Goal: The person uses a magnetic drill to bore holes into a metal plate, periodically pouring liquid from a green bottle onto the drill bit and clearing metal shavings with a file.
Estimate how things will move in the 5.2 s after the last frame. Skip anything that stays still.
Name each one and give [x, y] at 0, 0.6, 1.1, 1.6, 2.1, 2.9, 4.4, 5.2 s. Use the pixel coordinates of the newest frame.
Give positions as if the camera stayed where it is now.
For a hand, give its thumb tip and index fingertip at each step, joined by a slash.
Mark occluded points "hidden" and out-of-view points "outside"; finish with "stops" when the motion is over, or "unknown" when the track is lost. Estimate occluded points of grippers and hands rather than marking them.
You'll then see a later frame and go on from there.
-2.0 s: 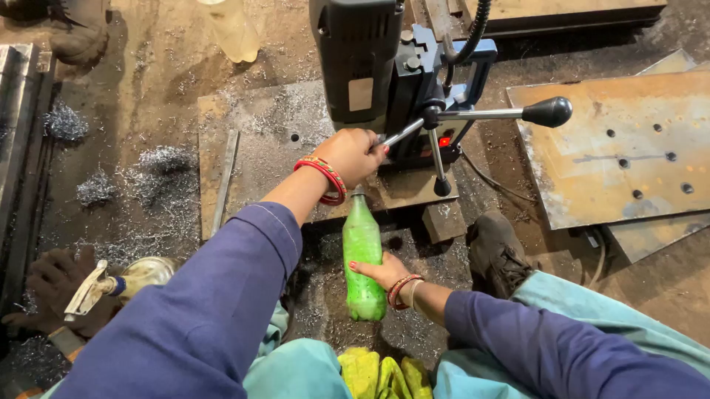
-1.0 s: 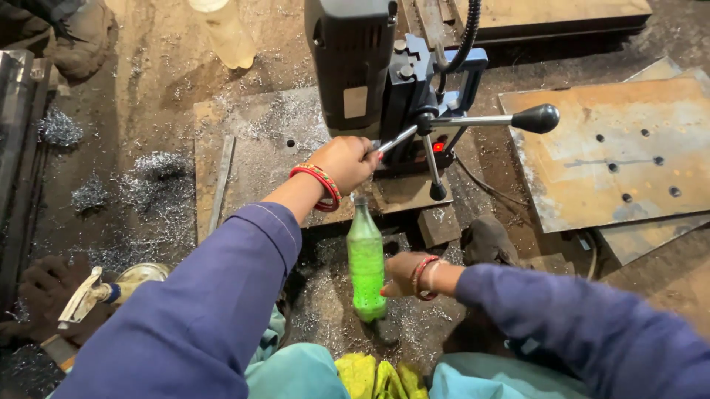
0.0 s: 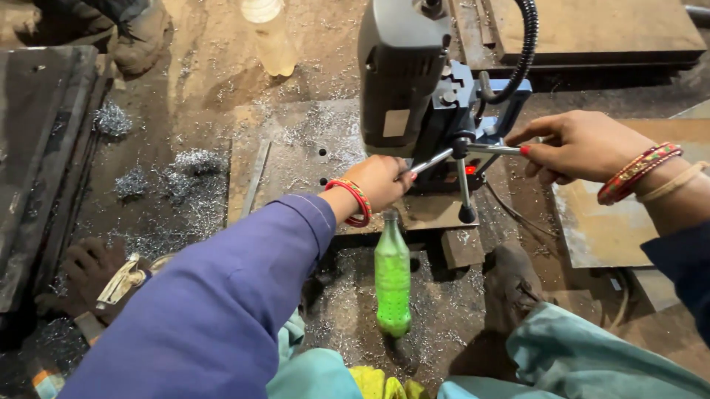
right hand: [522, 149]/[514, 145] [521, 150]/[515, 141] [529, 149]/[518, 140] [525, 143]/[530, 142] [525, 143]/[531, 145] [523, 142]/[530, 141] stops

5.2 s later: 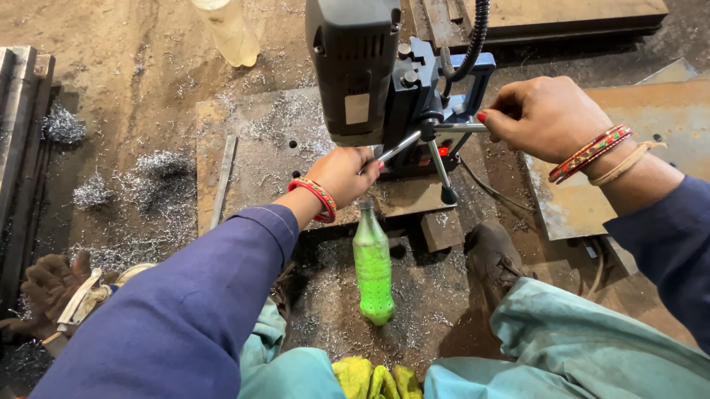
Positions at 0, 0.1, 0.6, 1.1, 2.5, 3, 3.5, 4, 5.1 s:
left hand: [379, 166]/[374, 168] [378, 168]/[373, 166] [380, 175]/[390, 153] [379, 186]/[390, 167] [375, 182]/[380, 145] [372, 180]/[380, 143] [370, 180]/[389, 141] [374, 180]/[396, 155] [375, 180]/[395, 152]

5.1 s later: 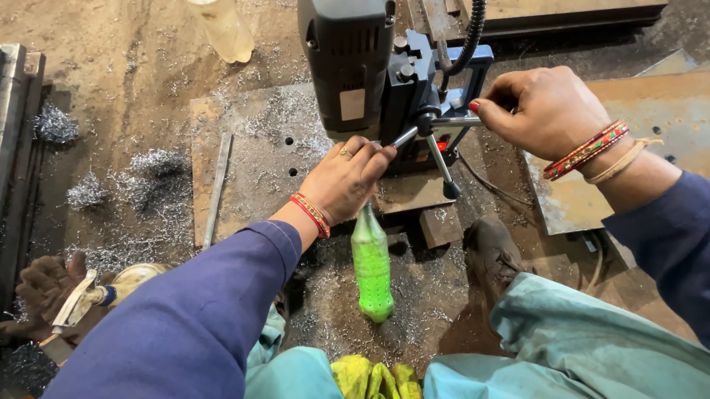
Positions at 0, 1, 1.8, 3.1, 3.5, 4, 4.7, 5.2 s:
green plastic bottle: [371, 260] [371, 260] [371, 260] [371, 260] [371, 260] [372, 249] [380, 247] [381, 246]
left hand: [372, 178]/[392, 150] [371, 179]/[386, 150] [374, 179]/[385, 163] [373, 184]/[377, 165] [364, 199]/[325, 178] [394, 275]/[350, 265] [396, 260]/[363, 261] [393, 254]/[364, 256]
right hand: [476, 108]/[490, 99] [476, 108]/[489, 101] [477, 107]/[487, 98] [532, 76]/[512, 122] [514, 61]/[528, 120] [519, 56]/[532, 116] [512, 53]/[525, 115] [511, 56]/[524, 116]

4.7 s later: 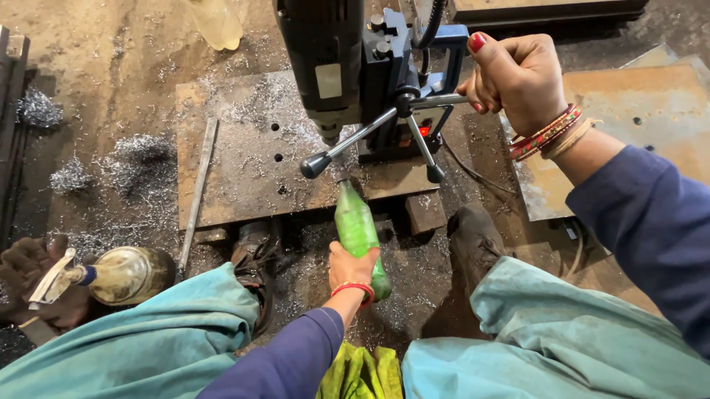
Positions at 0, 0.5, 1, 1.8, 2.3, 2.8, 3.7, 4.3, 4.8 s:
green plastic bottle: [359, 235] [360, 233] [360, 233] [353, 248] stops
left hand: [377, 249]/[345, 250] [373, 243]/[345, 244] [373, 242]/[346, 244] [355, 236]/[326, 239] [338, 151]/[333, 148] [349, 153]/[328, 163] [357, 152]/[340, 164] stops
right hand: [479, 34]/[494, 98] [478, 37]/[492, 99] [478, 38]/[492, 100] [479, 37]/[492, 97] [480, 37]/[493, 99] [481, 37]/[491, 96] [448, 142]/[439, 160] [433, 143]/[425, 173] [431, 141]/[422, 166]

